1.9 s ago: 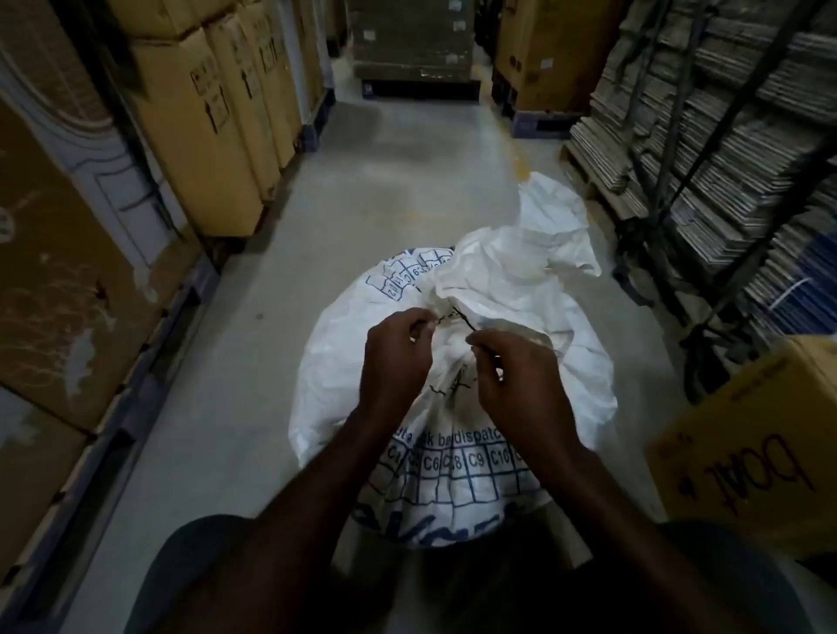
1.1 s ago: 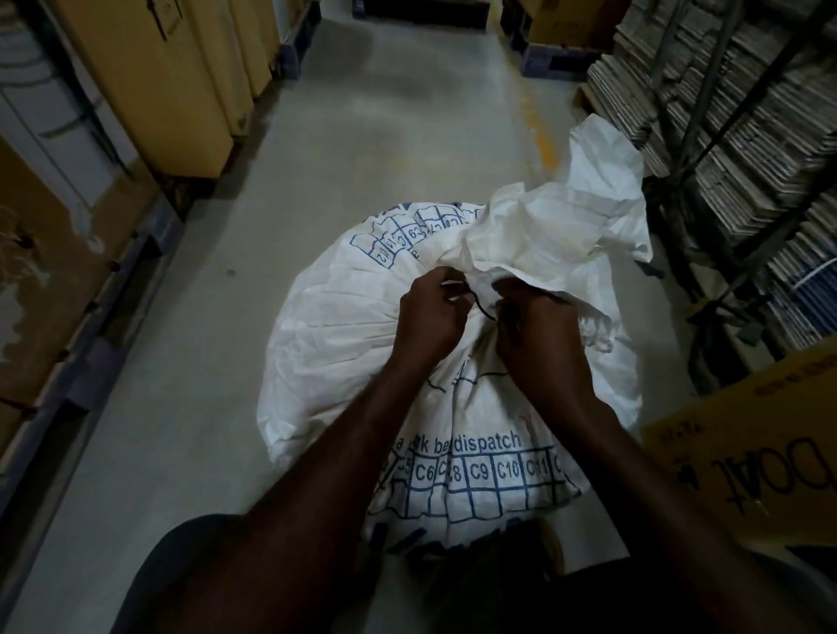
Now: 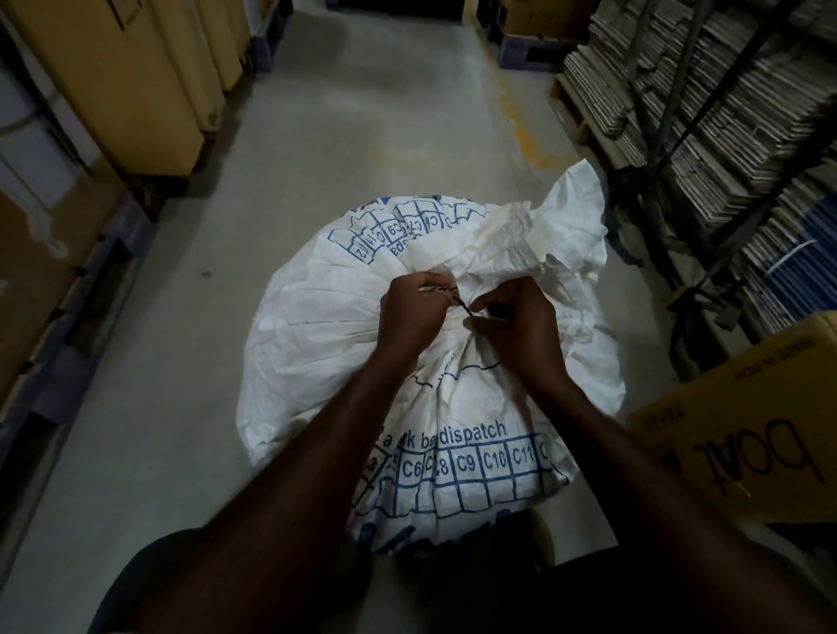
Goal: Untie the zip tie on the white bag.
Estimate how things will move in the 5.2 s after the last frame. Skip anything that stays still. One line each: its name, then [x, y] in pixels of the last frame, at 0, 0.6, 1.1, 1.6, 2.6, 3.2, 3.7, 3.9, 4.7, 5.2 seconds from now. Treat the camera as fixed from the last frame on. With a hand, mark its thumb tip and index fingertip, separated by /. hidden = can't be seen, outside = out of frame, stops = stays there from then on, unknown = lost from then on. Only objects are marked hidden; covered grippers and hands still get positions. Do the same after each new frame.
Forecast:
black zip tie: [464, 307] [463, 307] [462, 307] [511, 361] [670, 350] [715, 260] outside outside outside outside
white woven sack with blue print: [429, 359] [431, 361] [431, 361] [439, 368] [447, 371] stops
left hand: [457, 299]/[454, 289] [454, 300]/[452, 290] [450, 297]/[453, 287] [442, 303]/[451, 290] [636, 455]/[638, 435] [648, 392]/[636, 355] [670, 260]/[644, 283] [694, 245]/[683, 273] outside outside
right hand: [466, 325]/[475, 310] [471, 328]/[474, 319] [463, 323]/[469, 313] [504, 360]/[497, 362] [690, 367]/[692, 363] [720, 271]/[732, 267] [832, 322]/outside [834, 395]/outside outside outside

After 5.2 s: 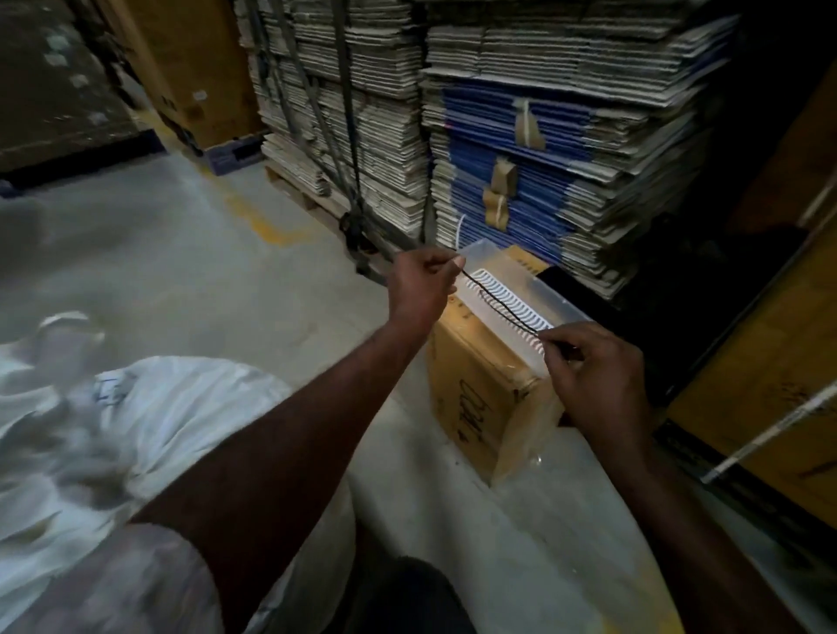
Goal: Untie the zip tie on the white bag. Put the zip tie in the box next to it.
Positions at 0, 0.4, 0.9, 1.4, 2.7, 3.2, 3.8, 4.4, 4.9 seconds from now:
black zip tie: [501, 305] [515, 297] [518, 317] [499, 299] [285, 467] hidden hidden hidden hidden
white woven sack with blue print: [150, 457] [150, 457] [150, 457] [150, 457] [150, 457] [193, 523] [208, 511] [205, 524] [222, 501]
left hand: [456, 262]/[453, 263] [489, 265]/[489, 263] [497, 265]/[489, 261] [464, 278]/[476, 279] outside outside outside outside outside
right hand: [555, 346]/[546, 337] [556, 319]/[547, 315] [556, 328]/[550, 326] [531, 321]/[519, 318] outside outside [152, 502]/[175, 405] outside [148, 575]/[183, 470]

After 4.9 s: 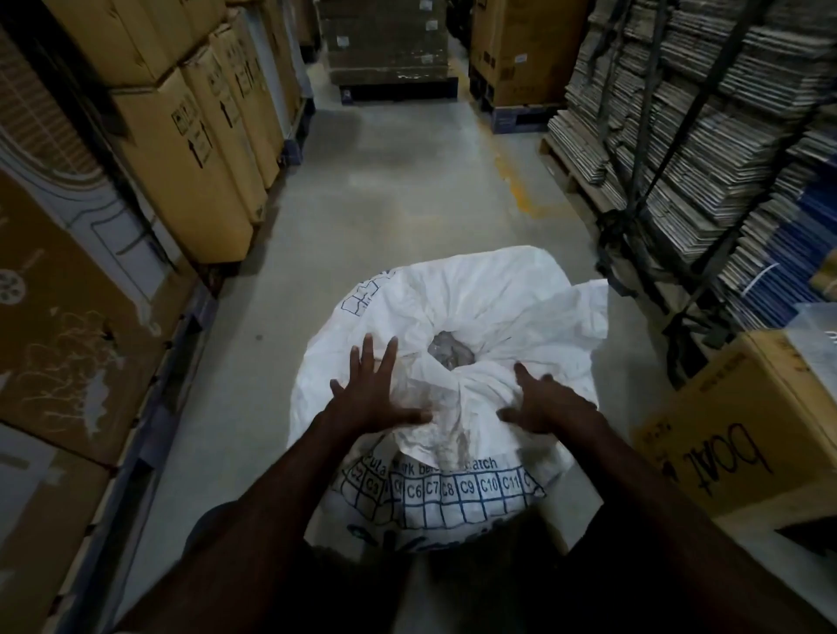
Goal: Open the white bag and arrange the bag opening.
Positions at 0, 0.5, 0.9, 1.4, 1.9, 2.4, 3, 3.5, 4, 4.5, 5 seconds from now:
white woven sack with blue print: [445, 392] [445, 395] [461, 400] [452, 401] [451, 398] [436, 397] [456, 390] [442, 392] [451, 372] [438, 354] [448, 356]
left hand: [435, 419]/[392, 336] [443, 333]/[447, 331] [381, 336]/[379, 326] [384, 335]/[413, 329] [402, 413]/[413, 329] [398, 358]/[411, 312] [380, 294]/[396, 241] [424, 304]/[435, 282] [435, 392]/[435, 385] [412, 509]/[425, 418] [426, 429]/[418, 396]
right hand: [492, 412]/[519, 359] [464, 345]/[452, 334] [507, 378]/[526, 389] [482, 345]/[470, 339] [487, 305]/[472, 271] [498, 307]/[475, 275] [499, 332]/[483, 287] [479, 328]/[458, 314] [457, 426]/[435, 411] [445, 496]/[437, 399] [473, 426]/[464, 392]

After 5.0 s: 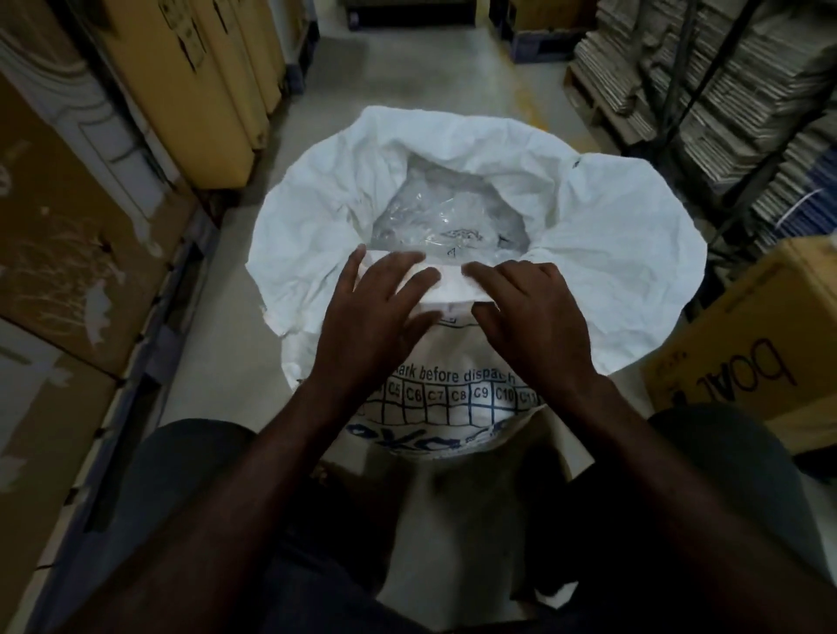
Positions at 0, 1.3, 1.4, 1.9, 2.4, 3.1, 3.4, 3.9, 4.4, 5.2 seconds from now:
left hand: [434, 304]/[427, 269] [454, 325]/[449, 271] [449, 335]/[445, 284] [475, 322]/[467, 293] [421, 358]/[431, 309] [429, 364]/[425, 307] [418, 330]/[410, 326] [431, 328]/[449, 303] [553, 317]/[509, 314] [540, 272]/[538, 273]
right hand: [486, 298]/[478, 262] [471, 329]/[467, 273] [474, 352]/[464, 285] [504, 324]/[492, 299] [510, 330]/[486, 302] [452, 379]/[439, 316] [479, 325]/[464, 311] [557, 345]/[521, 261] [568, 280]/[573, 257] [562, 282]/[584, 236]

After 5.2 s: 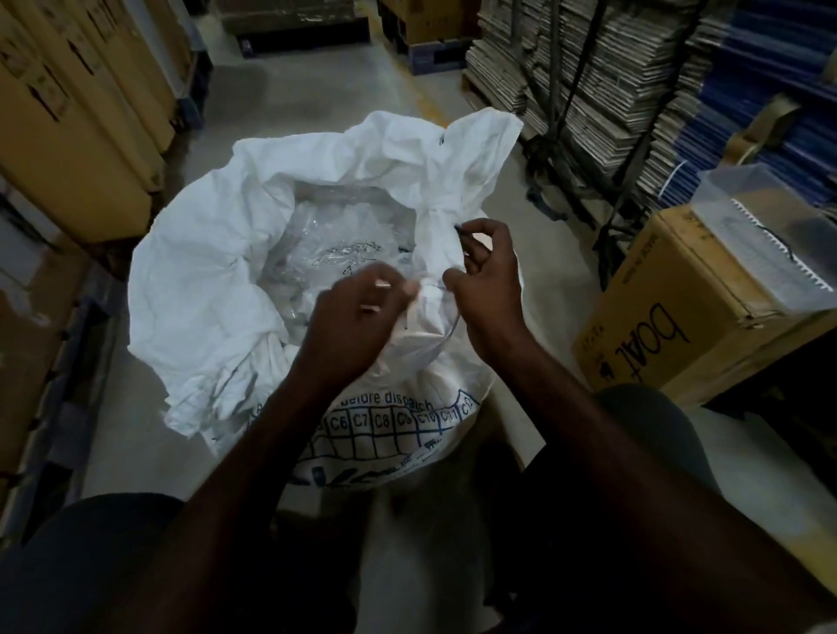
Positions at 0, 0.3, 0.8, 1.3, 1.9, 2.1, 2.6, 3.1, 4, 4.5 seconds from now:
white woven sack with blue print: [327, 301] [333, 310] [344, 304] [342, 304] [348, 300] [347, 295] [331, 294] [333, 293] [328, 299] [340, 293]
left hand: [417, 288]/[416, 289] [416, 255]/[477, 213] [436, 242]/[459, 181] [456, 243]/[526, 219] [488, 208]/[499, 189] [493, 209]/[534, 194] [477, 229]/[500, 231] [476, 227]/[490, 216] [476, 207]/[475, 159] [435, 196]/[445, 148]
right hand: [451, 290]/[463, 242] [467, 291]/[472, 252] [471, 240]/[466, 254] [505, 266]/[509, 238] [494, 231]/[528, 222] [522, 239]/[520, 241] [516, 253]/[511, 251] [521, 242]/[525, 253] [472, 201]/[489, 172] [501, 175]/[517, 175]

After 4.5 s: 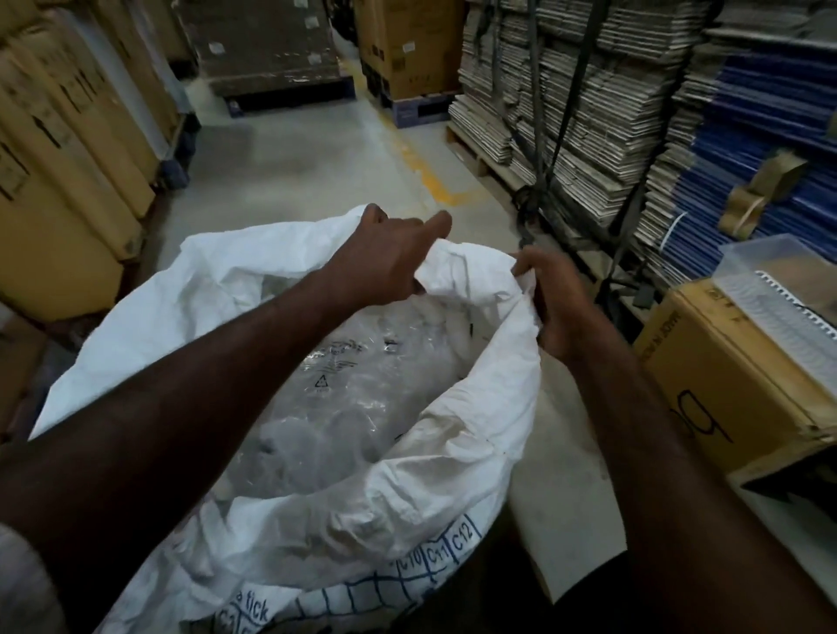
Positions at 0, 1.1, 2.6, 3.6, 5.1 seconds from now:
white woven sack with blue print: [307, 425] [317, 423] [306, 438] [319, 450] [313, 450]
left hand: [422, 289]/[431, 238] [420, 295]/[442, 237] [339, 308]/[350, 225] [256, 289]/[267, 233] [188, 363]/[100, 309]
right hand: [501, 275]/[519, 271] [458, 303]/[477, 290] [393, 275]/[407, 288] [344, 289]/[353, 286] [234, 304]/[204, 281]

